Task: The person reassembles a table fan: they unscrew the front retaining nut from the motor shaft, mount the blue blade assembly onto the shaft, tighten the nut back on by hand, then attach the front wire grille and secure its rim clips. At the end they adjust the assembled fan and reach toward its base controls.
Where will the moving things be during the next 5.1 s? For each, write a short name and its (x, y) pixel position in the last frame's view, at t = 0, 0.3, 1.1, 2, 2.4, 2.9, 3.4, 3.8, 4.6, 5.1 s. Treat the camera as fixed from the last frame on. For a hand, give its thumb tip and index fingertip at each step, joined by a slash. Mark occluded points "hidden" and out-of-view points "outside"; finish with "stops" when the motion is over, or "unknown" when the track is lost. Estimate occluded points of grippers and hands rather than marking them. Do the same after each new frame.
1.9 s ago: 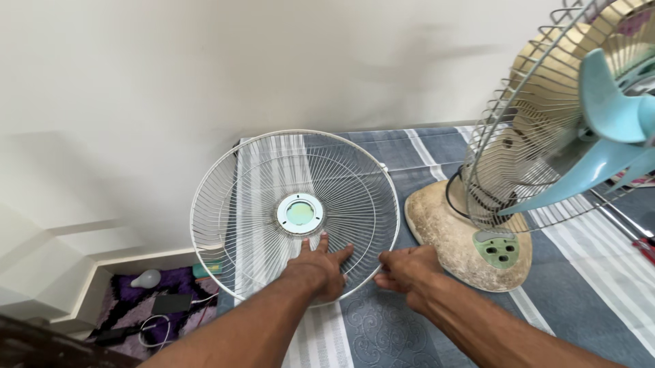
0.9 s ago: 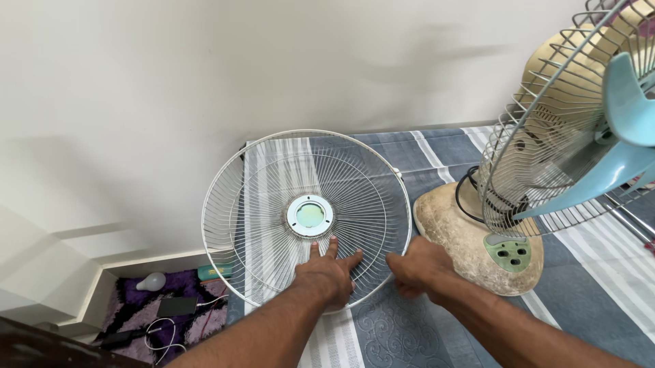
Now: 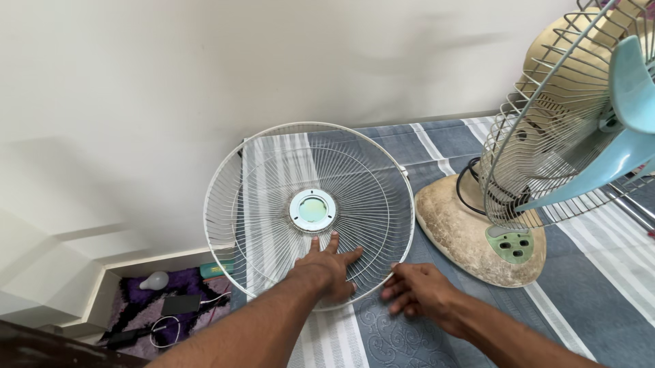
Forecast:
white wire front fan grille with green hub: (312, 210) (310, 211) (310, 209) (312, 208) (311, 208) (311, 209) (307, 208) (300, 205) (311, 195) (325, 264)
left hand: (355, 288)/(362, 250) (360, 283)/(364, 246) (363, 282)/(365, 243) (364, 279)/(366, 241) (365, 276)/(366, 239) (363, 269)/(350, 247) (350, 284)/(345, 274) (338, 256)/(331, 245) (325, 169)/(308, 166) (299, 189)/(275, 188)
right hand: (396, 265)/(388, 289) (386, 261)/(389, 274) (389, 258)/(391, 268) (384, 259)/(395, 275) (384, 257)/(396, 279) (389, 245)/(392, 261) (387, 230)/(388, 249) (381, 203)/(380, 228) (385, 133)/(378, 164) (372, 152)/(370, 170)

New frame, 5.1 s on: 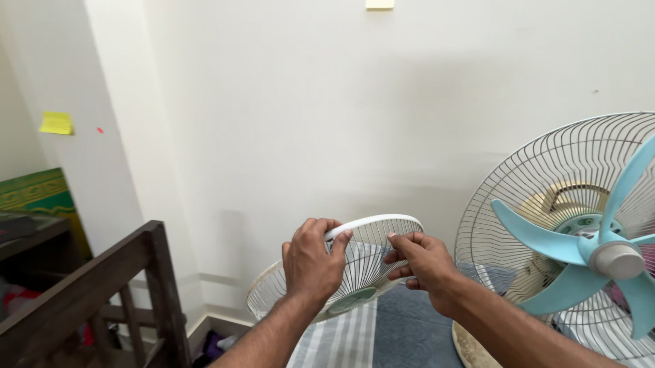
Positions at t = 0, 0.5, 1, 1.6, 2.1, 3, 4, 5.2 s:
white wire front fan grille with green hub: (351, 286) (347, 301) (361, 343) (515, 341) outside (627, 272) (600, 281) (592, 268)
left hand: (347, 232)/(339, 234) (290, 220)/(283, 227) (235, 248)/(252, 258) (292, 235)/(294, 280) (426, 237)/(429, 234) (455, 230)/(430, 226) (450, 248)/(427, 247) (442, 235)/(427, 239)
right hand: (392, 236)/(393, 249) (385, 254)/(384, 250) (437, 297)/(448, 290) outside/(622, 330) outside outside outside outside

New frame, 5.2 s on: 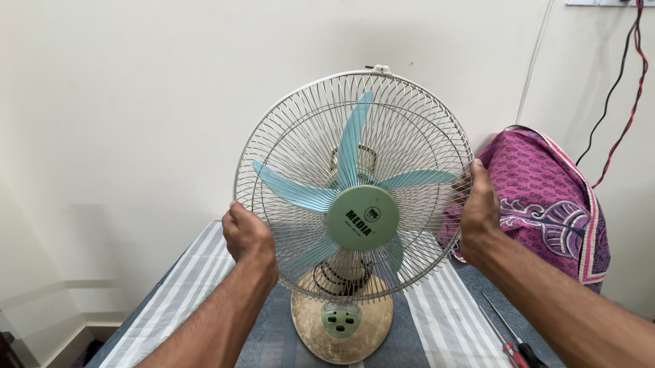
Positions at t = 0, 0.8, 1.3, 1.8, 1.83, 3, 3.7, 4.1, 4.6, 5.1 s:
white wire front fan grille with green hub: (361, 217) (360, 205) (358, 204) (361, 201) (361, 201) (362, 212) (360, 216) (362, 219) (362, 236) (379, 293)
left hand: (232, 203)/(237, 209) (226, 198)/(242, 211) (225, 197)/(244, 210) (235, 180)/(233, 184) (235, 177)/(233, 181) (272, 117)/(262, 121) (270, 121)/(261, 122) (260, 121)/(258, 129) (267, 122)/(265, 127) (314, 178)/(312, 189)
right hand: (478, 164)/(475, 168) (478, 141)/(460, 164) (477, 143)/(463, 161) (482, 143)/(467, 164) (483, 143)/(467, 164) (490, 189)/(490, 207) (393, 76)/(391, 88) (395, 75)/(395, 83) (384, 92)/(388, 87) (394, 163)/(388, 163)

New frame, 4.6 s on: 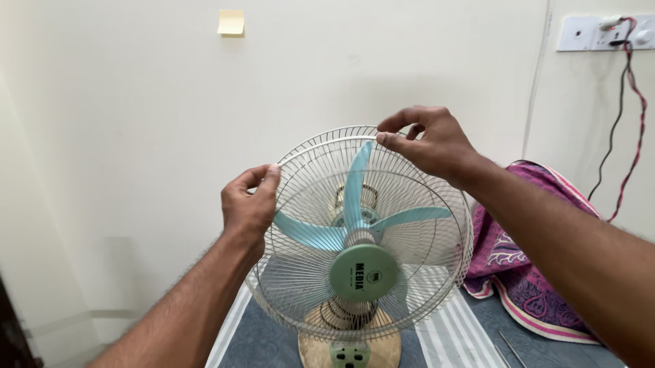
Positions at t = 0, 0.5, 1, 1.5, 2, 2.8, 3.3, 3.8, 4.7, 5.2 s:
white wire front fan grille with green hub: (363, 271) (377, 327) (388, 365) outside outside outside outside outside outside outside
left hand: (278, 168)/(276, 172) (316, 219)/(316, 228) (335, 255)/(342, 265) outside outside/(335, 352) outside outside outside outside outside
right hand: (379, 141)/(383, 136) (387, 205)/(384, 204) (424, 247)/(415, 246) outside/(441, 363) outside/(418, 361) outside outside outside outside outside

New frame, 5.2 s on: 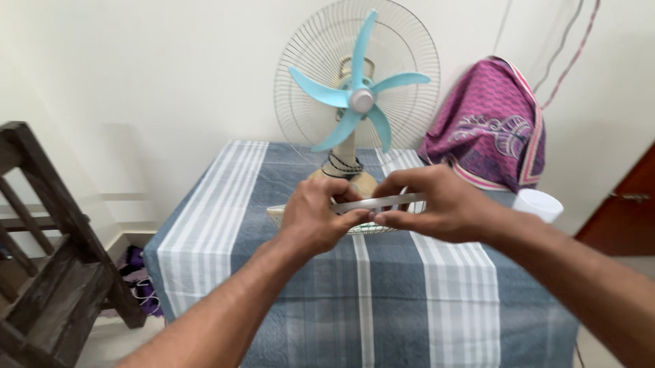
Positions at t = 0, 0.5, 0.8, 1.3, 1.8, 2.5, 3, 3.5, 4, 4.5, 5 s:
white wire front fan grille with green hub: (363, 220) (388, 250) (394, 252) (396, 256) (402, 253) (420, 209) (428, 193) (419, 188) (419, 189) (405, 128) (378, 112)
left hand: (372, 217)/(357, 205) (379, 279)/(377, 264) (392, 291)/(390, 281) (397, 291)/(391, 281) (383, 266)/(372, 251) (399, 166)/(387, 161) (377, 130)/(367, 137) (355, 127)/(345, 145) (337, 140)/(328, 164) (344, 82)/(296, 97) (309, 72)/(271, 98)
right hand: (386, 221)/(379, 196) (427, 287)/(431, 269) (429, 293)/(433, 278) (431, 291)/(431, 278) (454, 276)/(460, 264) (483, 170)/(481, 170) (493, 125)/(485, 139) (500, 131)/(479, 150) (502, 129)/(485, 149) (502, 59)/(478, 91) (465, 58)/(448, 80)

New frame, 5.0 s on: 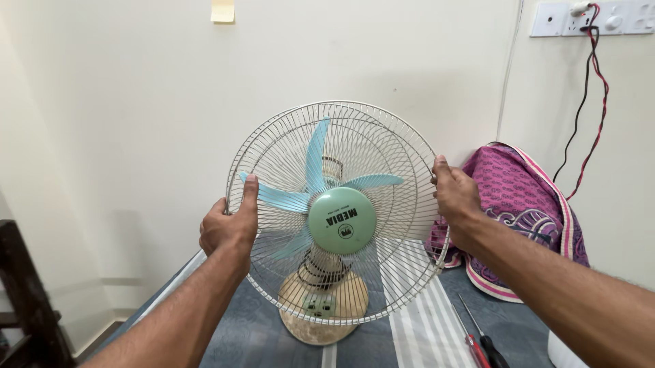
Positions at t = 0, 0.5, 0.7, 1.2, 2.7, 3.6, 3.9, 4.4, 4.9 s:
white wire front fan grille with green hub: (342, 220) (330, 216) (331, 216) (331, 217) (329, 216) (329, 218) stops
left hand: (256, 181)/(223, 204) (253, 174)/(225, 192) (253, 176)/(226, 193) (252, 180)/(230, 200) (252, 174)/(232, 197) (251, 179)/(233, 198) (248, 168)/(231, 181) (266, 124)/(269, 146) (267, 124)/(272, 148)
right hand: (440, 159)/(428, 180) (424, 164)/(419, 171) (422, 163)/(415, 176) (420, 162)/(412, 187) (428, 166)/(427, 167) (406, 138)/(393, 145) (371, 112)/(364, 121) (364, 112)/(361, 124) (360, 111)/(359, 125)

